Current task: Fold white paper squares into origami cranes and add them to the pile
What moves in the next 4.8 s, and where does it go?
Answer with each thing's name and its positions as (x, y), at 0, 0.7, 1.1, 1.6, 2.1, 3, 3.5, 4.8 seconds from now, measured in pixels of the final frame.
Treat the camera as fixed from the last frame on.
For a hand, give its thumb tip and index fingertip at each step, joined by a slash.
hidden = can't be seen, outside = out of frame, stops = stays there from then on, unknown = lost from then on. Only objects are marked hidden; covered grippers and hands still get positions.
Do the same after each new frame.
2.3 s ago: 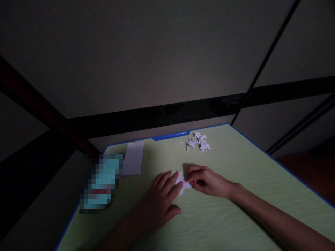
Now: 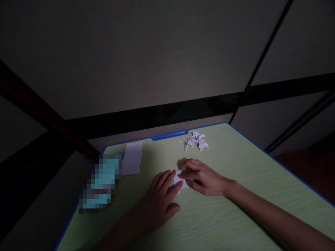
right hand: (187, 184)/(178, 179) (186, 184)/(180, 181) (185, 180)/(176, 177) (185, 181)/(177, 177) (185, 180)/(176, 174) (190, 196)/(186, 189) (185, 181)/(186, 188) (181, 181)/(182, 184)

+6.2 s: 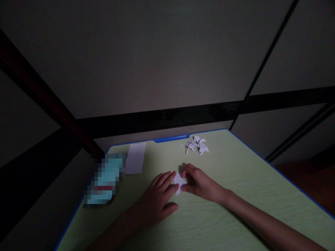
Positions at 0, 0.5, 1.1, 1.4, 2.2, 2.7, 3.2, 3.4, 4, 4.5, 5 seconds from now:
right hand: (183, 188)/(182, 180) (182, 187)/(183, 181) (182, 187)/(183, 182) (182, 189)/(184, 182) (183, 186)/(183, 183) (183, 186)/(183, 182) (183, 186)/(175, 178) (182, 187)/(175, 180) (179, 193)/(175, 176) (178, 195)/(174, 174) (178, 191)/(173, 174)

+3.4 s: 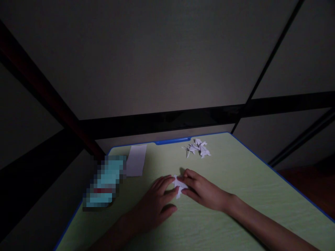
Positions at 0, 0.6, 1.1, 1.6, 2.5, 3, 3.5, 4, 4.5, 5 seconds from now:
folded white origami paper: (180, 186) (180, 187) (180, 186) (180, 186) (177, 192) (177, 192) (178, 191) (175, 184) (173, 175) (173, 177)
left hand: (174, 210)/(181, 191) (174, 209)/(180, 192) (174, 209)/(180, 191) (175, 209)/(180, 192) (174, 208)/(178, 194) (173, 206)/(177, 195) (170, 199)/(176, 194) (169, 188)/(169, 192) (167, 180)/(163, 185) (169, 183)/(162, 173)
right hand: (183, 192)/(176, 184) (180, 198)/(175, 180) (179, 199)/(175, 178) (179, 195)/(174, 177) (184, 201)/(184, 204) (187, 199)/(188, 203) (188, 200)/(181, 200) (181, 196)/(177, 197) (178, 178)/(185, 178) (180, 180)/(182, 172)

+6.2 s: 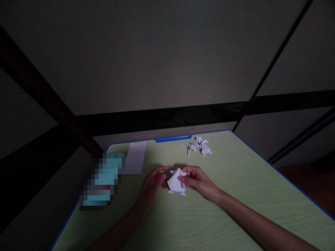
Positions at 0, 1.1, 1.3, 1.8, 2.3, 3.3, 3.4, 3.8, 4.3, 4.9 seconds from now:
left hand: (168, 176)/(168, 170) (179, 195)/(172, 173) (176, 188)/(173, 176) (172, 183)/(170, 178) (168, 180)/(167, 172) (168, 183)/(167, 169) (168, 183)/(167, 169) (167, 181)/(166, 170) (167, 182)/(165, 170) (173, 187)/(172, 175)
right hand: (178, 179)/(180, 181) (175, 182)/(179, 184) (177, 180)/(178, 184) (179, 181)/(180, 184) (178, 189)/(175, 178) (180, 184)/(178, 174) (180, 184)/(178, 174) (181, 184)/(179, 174) (182, 186)/(178, 174) (181, 189)/(177, 178)

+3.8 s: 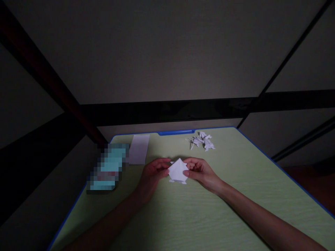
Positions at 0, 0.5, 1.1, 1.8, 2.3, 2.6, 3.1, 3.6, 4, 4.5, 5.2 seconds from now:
folded white origami paper: (178, 172) (178, 171) (178, 174) (178, 179) (179, 183) (181, 182) (178, 177) (179, 178) (177, 182) stops
left hand: (170, 171)/(170, 161) (170, 172)/(169, 161) (176, 177)/(175, 166) (179, 182)/(175, 172) (182, 186)/(178, 172) (181, 184)/(178, 168) (177, 179)/(174, 166) (175, 178)/(175, 171) (172, 181)/(178, 174) (175, 188)/(179, 188) (175, 186)/(180, 193)
right hand: (184, 174)/(182, 165) (185, 177)/(181, 165) (183, 179)/(180, 169) (178, 179)/(180, 177) (178, 177)/(183, 181) (178, 174)/(185, 180) (177, 179)/(179, 174) (179, 173)/(178, 171) (180, 178)/(178, 174) (178, 181)/(176, 185) (180, 186)/(175, 175)

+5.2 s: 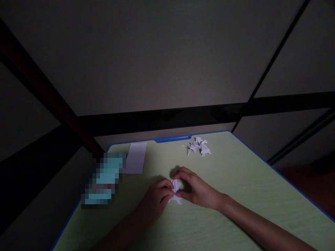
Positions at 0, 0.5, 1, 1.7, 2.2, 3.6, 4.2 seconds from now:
left hand: (173, 195)/(178, 202) (170, 199)/(180, 203) (171, 197)/(177, 199) (172, 199)/(178, 197) (172, 196)/(176, 196) (175, 189)/(176, 190) (180, 194)/(171, 175)
right hand: (177, 195)/(173, 183) (176, 196)/(172, 188) (179, 197)/(173, 192) (179, 197)/(176, 193) (182, 200)/(179, 200) (183, 181)/(183, 178) (179, 179)/(176, 171)

